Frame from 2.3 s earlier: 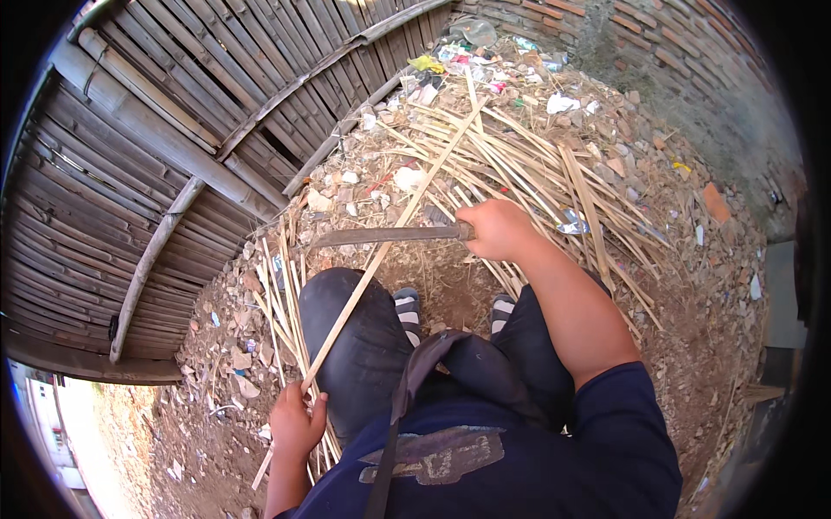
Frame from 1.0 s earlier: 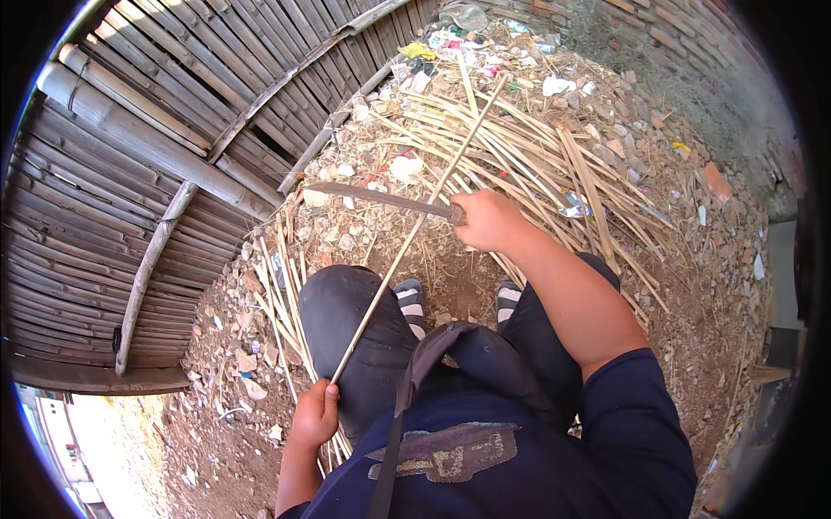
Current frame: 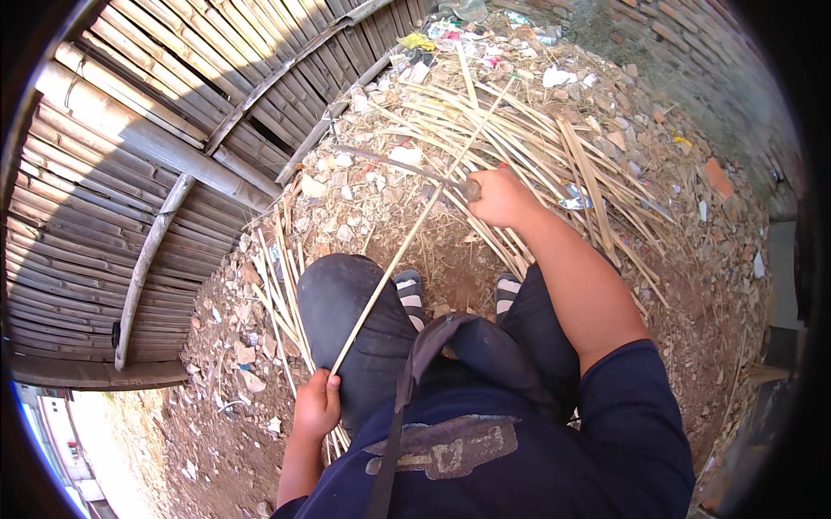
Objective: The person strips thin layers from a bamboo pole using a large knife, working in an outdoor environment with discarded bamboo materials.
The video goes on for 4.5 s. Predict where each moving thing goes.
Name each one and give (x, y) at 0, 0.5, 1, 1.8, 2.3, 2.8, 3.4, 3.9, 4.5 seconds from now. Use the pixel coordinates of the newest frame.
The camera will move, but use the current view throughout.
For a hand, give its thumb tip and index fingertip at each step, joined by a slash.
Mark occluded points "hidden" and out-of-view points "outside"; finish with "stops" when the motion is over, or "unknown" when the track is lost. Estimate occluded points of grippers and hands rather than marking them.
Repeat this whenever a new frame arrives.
large machete knife: (415, 171) (425, 159) (385, 218) (380, 219) (367, 234) (361, 255) (396, 173) (440, 143) (393, 193)
long thin bamboo strip: (418, 224) (414, 226) (425, 218) (396, 209) (402, 201) (409, 199) (398, 210) (397, 224) (417, 240)
left hand: (336, 377)/(332, 384) (335, 377)/(331, 388) (329, 378)/(330, 396) (333, 373)/(328, 387) (333, 372)/(327, 387) (334, 373)/(330, 386) (330, 378)/(325, 393) (319, 378)/(325, 400) (331, 395)/(321, 395)
right hand: (476, 210)/(466, 195) (484, 200)/(477, 179) (462, 234)/(457, 219) (450, 231)/(443, 217) (440, 233)/(437, 217) (437, 231)/(432, 217) (461, 209)/(456, 197) (476, 189)/(477, 178) (457, 220)/(459, 200)

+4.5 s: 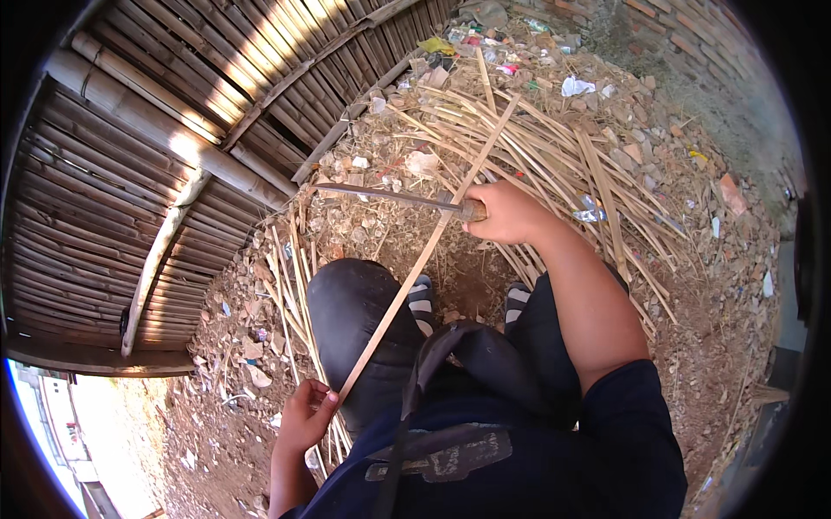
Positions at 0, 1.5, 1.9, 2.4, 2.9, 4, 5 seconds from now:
large machete knife: (408, 199) (387, 207) (388, 206) (366, 246) (409, 166) (375, 260) (374, 223)
long thin bamboo strip: (430, 247) (406, 235) (401, 245) (410, 230) (409, 235) (400, 226) (402, 222)
left hand: (336, 396)/(326, 396) (334, 384)/(326, 394) (330, 383)/(323, 397) (337, 380)/(332, 394) stops
right hand: (470, 228)/(473, 208) (459, 227)/(458, 213) (458, 228)/(454, 212) (439, 248)/(430, 224) (456, 213)/(456, 202) (444, 254)/(448, 237) (446, 242)/(436, 219)

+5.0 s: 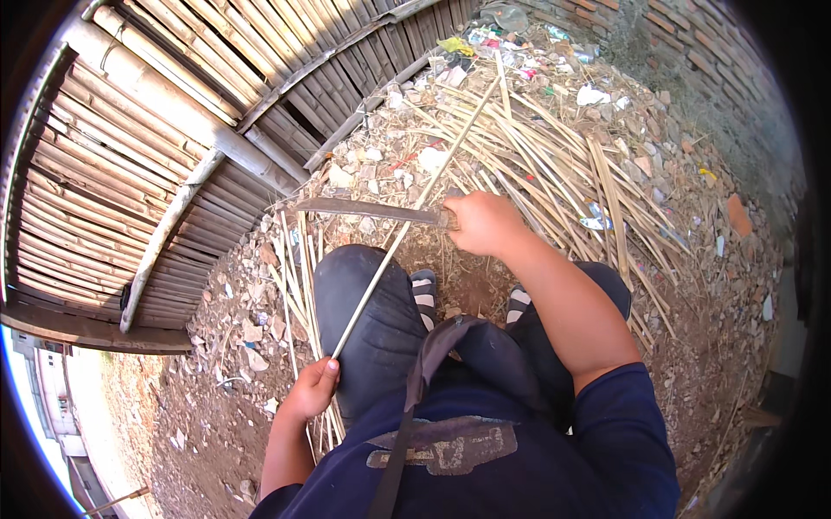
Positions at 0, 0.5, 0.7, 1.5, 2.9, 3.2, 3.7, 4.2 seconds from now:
large machete knife: (387, 211) (382, 232) (407, 171) (414, 173) (390, 227) (395, 200) (393, 203) (394, 227)
long thin bamboo strip: (414, 213) (412, 214) (411, 215) (408, 210) (403, 221) (394, 217) (404, 223) (419, 230)
right hand: (456, 235)/(448, 212) (453, 236)/(452, 220) (461, 220)/(462, 205) (473, 214)/(463, 196) (456, 242)/(457, 225) (451, 230)/(453, 212) (458, 230)/(456, 215) (460, 240)/(459, 224)

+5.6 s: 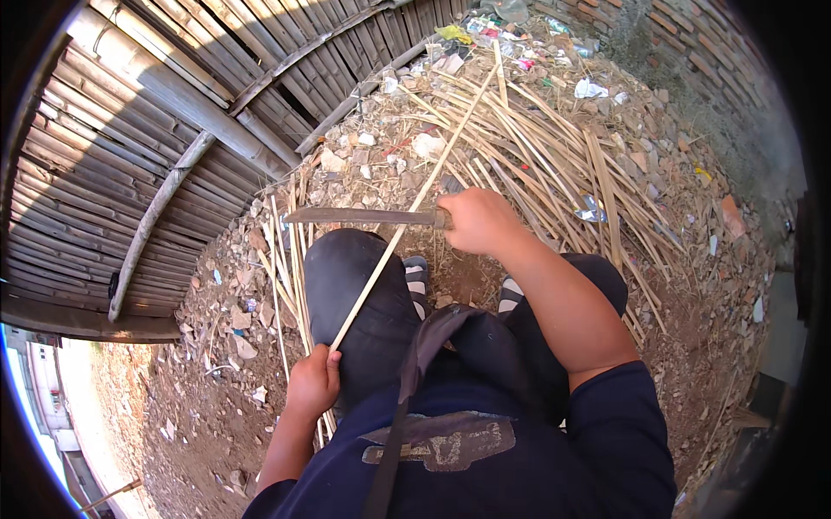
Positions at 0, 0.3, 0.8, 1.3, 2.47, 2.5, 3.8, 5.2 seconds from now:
large machete knife: (379, 217) (378, 201) (391, 193) (420, 148) (399, 179) (386, 199) (391, 190) (413, 151)
long thin bamboo strip: (414, 208) (411, 204) (410, 204) (408, 206) (409, 221) (407, 223) (412, 214) (403, 204)
right hand: (453, 223)/(453, 210) (451, 227)/(447, 208) (465, 214)/(463, 196) (469, 200)/(465, 183) (464, 211)/(458, 195) (461, 217)/(455, 200) (461, 219)/(455, 204) (465, 199)/(464, 184)

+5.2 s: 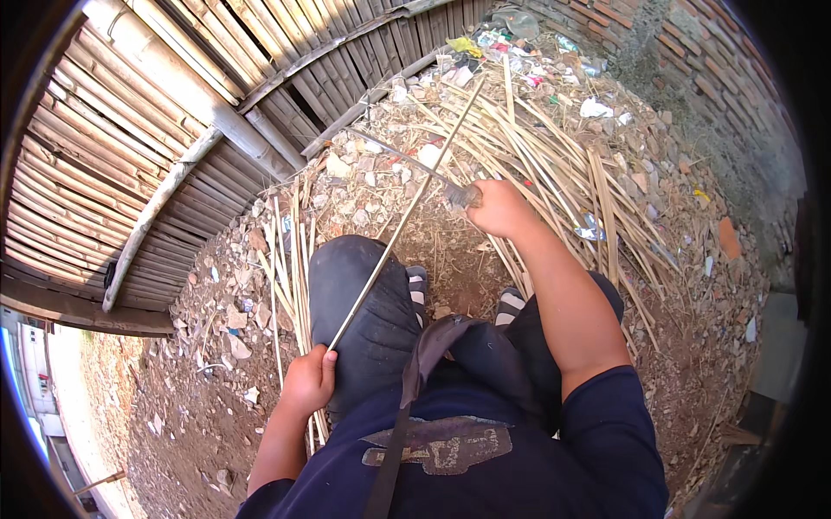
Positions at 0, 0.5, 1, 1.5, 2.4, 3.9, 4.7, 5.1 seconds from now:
large machete knife: (418, 163) (403, 205) (399, 217) (406, 198) (418, 163) (401, 205) (386, 222) (400, 210)
long thin bamboo strip: (406, 215) (398, 251) (399, 257) (397, 249) (400, 242) (376, 240) (401, 253) (398, 252)
left hand: (334, 353)/(325, 364) (324, 372)/(312, 384) (320, 373)/(310, 381) (320, 370)/(310, 376) (317, 374)/(306, 381) (318, 371)/(310, 389) (324, 364)/(314, 378) (324, 361)/(314, 375)
right hand: (467, 213)/(467, 197) (470, 231)/(467, 214) (468, 240)/(460, 223) (473, 230)/(465, 215) (479, 203)/(482, 184) (464, 235)/(468, 218) (453, 238)/(459, 222) (457, 238)/(450, 221)

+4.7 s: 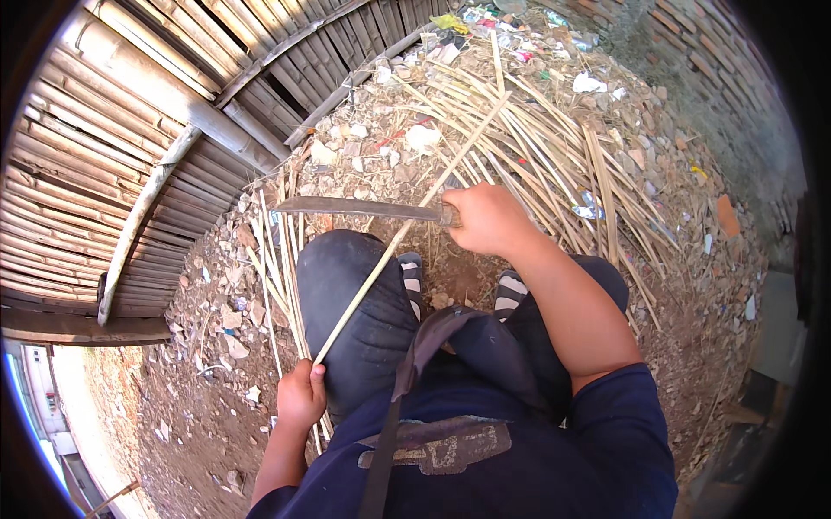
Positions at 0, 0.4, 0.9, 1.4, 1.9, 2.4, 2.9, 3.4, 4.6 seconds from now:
large machete knife: (379, 209) (394, 195) (391, 178) (402, 175) (444, 131) (414, 157) (410, 177) (404, 199) (426, 160)
long thin bamboo strip: (396, 240) (393, 240) (389, 237) (387, 239) (382, 251) (379, 248) (381, 252) (383, 253) (381, 240)
left hand: (322, 361)/(312, 376) (321, 358)/(312, 373) (317, 359)/(308, 374) (316, 358)/(309, 372) (309, 364)/(301, 377) (323, 355)/(312, 350) (321, 355)/(313, 365) (316, 355)/(308, 365) (320, 352)/(315, 369)
right hand: (451, 223)/(457, 206) (456, 223)/(448, 204) (464, 214)/(455, 195) (468, 207)/(468, 193) (492, 182)/(492, 160) (466, 201)/(471, 178) (478, 207)/(478, 191) (492, 210)/(480, 190) (481, 199)/(482, 182)

